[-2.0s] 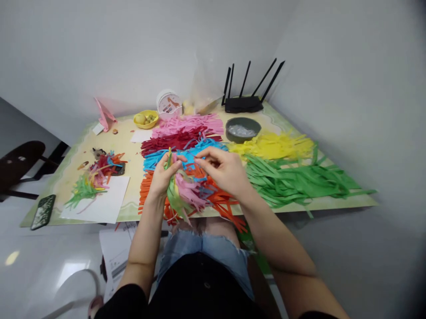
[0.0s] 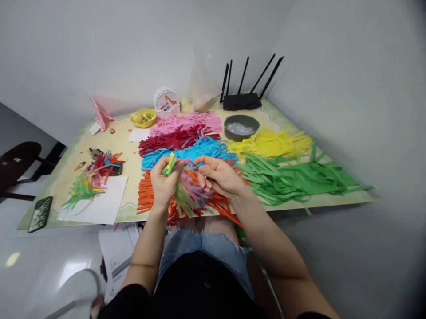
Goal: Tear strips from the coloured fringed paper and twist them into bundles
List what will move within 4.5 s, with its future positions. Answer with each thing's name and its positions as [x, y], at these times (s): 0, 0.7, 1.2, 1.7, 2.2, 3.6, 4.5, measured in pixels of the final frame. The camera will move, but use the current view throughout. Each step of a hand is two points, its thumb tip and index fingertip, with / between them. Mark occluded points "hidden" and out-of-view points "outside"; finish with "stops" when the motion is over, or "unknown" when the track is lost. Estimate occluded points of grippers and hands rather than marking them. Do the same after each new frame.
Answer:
multicoloured paper tassel bunch: [185, 189] [188, 191] [189, 191] [192, 188] [191, 181] [192, 188] [188, 187]
left hand: [186, 162]/[182, 166] [188, 164]/[185, 169] [190, 163]/[187, 164] [201, 170]/[184, 167] [187, 158]/[189, 156] [196, 168]/[193, 173] [181, 162]/[179, 167]
right hand: [197, 167]/[193, 167] [195, 166]/[198, 172] [194, 166]/[198, 173] [193, 162]/[198, 163] [201, 144]/[204, 146] [203, 148]/[207, 152] [186, 163]/[189, 167]

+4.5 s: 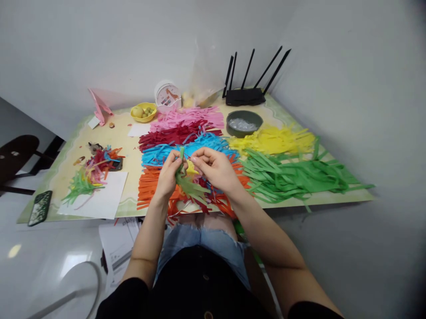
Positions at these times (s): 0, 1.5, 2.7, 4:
multicoloured paper tassel bunch: [190, 183] [191, 178] [191, 186] [173, 179]
thin white ribbon: hidden hidden [206, 160] [189, 158]
left hand: [183, 157]/[181, 163] [190, 159]/[186, 167] [194, 175]/[195, 177] [110, 174]/[111, 163]
right hand: [189, 158]/[191, 162] [192, 157]/[195, 154] [216, 140]/[220, 141] [203, 150]/[212, 148]

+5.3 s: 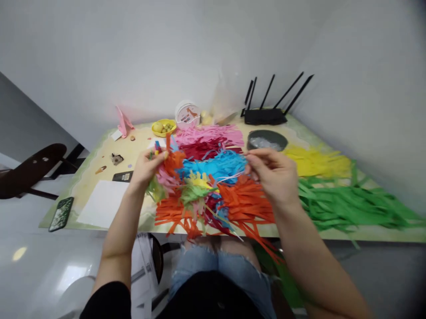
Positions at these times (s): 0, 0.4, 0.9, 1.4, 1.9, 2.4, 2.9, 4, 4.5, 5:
multicoloured paper tassel bunch: [165, 172] [222, 207] [229, 209] [227, 208] [222, 206] [224, 206] [222, 207] [218, 205] [224, 208] [225, 207]
thin white ribbon: [231, 177] [224, 173] [231, 189] [230, 187] [228, 186] [223, 184] [246, 171] [214, 179] [218, 182] [218, 182]
left hand: [166, 152]/[165, 153] [212, 172]/[210, 171] [210, 176]/[212, 171] [208, 178]/[212, 171] [201, 179]/[208, 170] [205, 179]/[214, 171] [211, 183]/[216, 177] [208, 173]/[208, 171] stops
right hand: [246, 159]/[246, 158] [230, 176]/[227, 178] [235, 178]/[232, 181] [233, 177]/[231, 182] [230, 178]/[227, 182] [226, 176]/[216, 167] [282, 148]/[274, 154] [217, 179]/[223, 172] [218, 180]/[226, 173] [219, 181]/[226, 174]

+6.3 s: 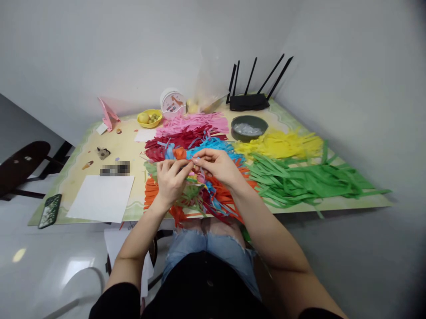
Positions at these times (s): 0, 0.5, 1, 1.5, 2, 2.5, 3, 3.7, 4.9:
multicoloured paper tassel bunch: [186, 182] [179, 177] [181, 184] [185, 180] [185, 180] [188, 182] [197, 185] [188, 189] [194, 187]
thin white ribbon: hidden hidden hidden [190, 159] [191, 159] [198, 156] [204, 154] hidden hidden
left hand: [188, 170]/[195, 164] [171, 157]/[174, 157] [186, 162]/[187, 161] [184, 159]/[184, 156] [185, 160]/[186, 157] [189, 163]/[191, 161] [189, 169]/[196, 167] [189, 164]/[187, 166] [192, 170]/[196, 168]
right hand: [189, 161]/[192, 160] [223, 121]/[224, 122] [187, 154]/[188, 153] [193, 163]/[194, 156] [195, 163]/[197, 156] [195, 162]/[196, 154] [213, 143]/[214, 143] [195, 156]/[192, 154] [190, 165]/[195, 164]

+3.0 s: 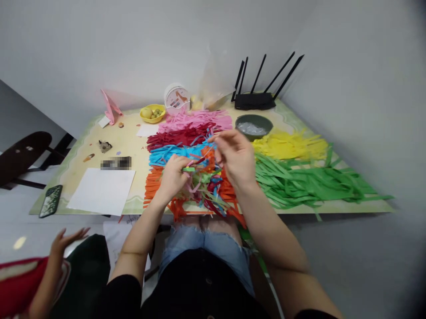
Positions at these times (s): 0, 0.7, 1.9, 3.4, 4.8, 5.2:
multicoloured paper tassel bunch: [198, 182] [190, 185] [195, 183] [187, 173] [188, 176] [185, 182]
thin white ribbon: [208, 150] hidden hidden hidden [222, 141] hidden
left hand: [191, 165]/[198, 164] [192, 159]/[190, 161] [194, 166]/[198, 164] [185, 155]/[183, 148] [178, 158]/[182, 156] [189, 158]/[187, 164]
right hand: [217, 139]/[218, 140] [199, 152]/[196, 149] [193, 161]/[197, 160] [198, 152]/[197, 144] [247, 115]/[247, 116] [181, 156]/[181, 155]

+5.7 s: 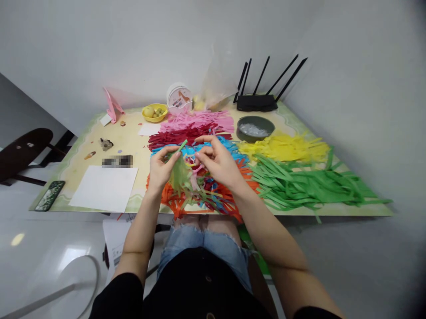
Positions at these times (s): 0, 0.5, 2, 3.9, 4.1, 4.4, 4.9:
multicoloured paper tassel bunch: [184, 176] [188, 176] [187, 175] [187, 175] [168, 178] [172, 182] [138, 151]
thin white ribbon: hidden hidden [240, 110] [293, 108] [255, 87] [287, 66] [206, 127]
left hand: [183, 153]/[182, 150] [186, 155]/[186, 152] [204, 204]/[200, 202] [126, 177]/[124, 179] [107, 117]/[114, 115] [197, 154]/[190, 157] [103, 116]/[107, 129]

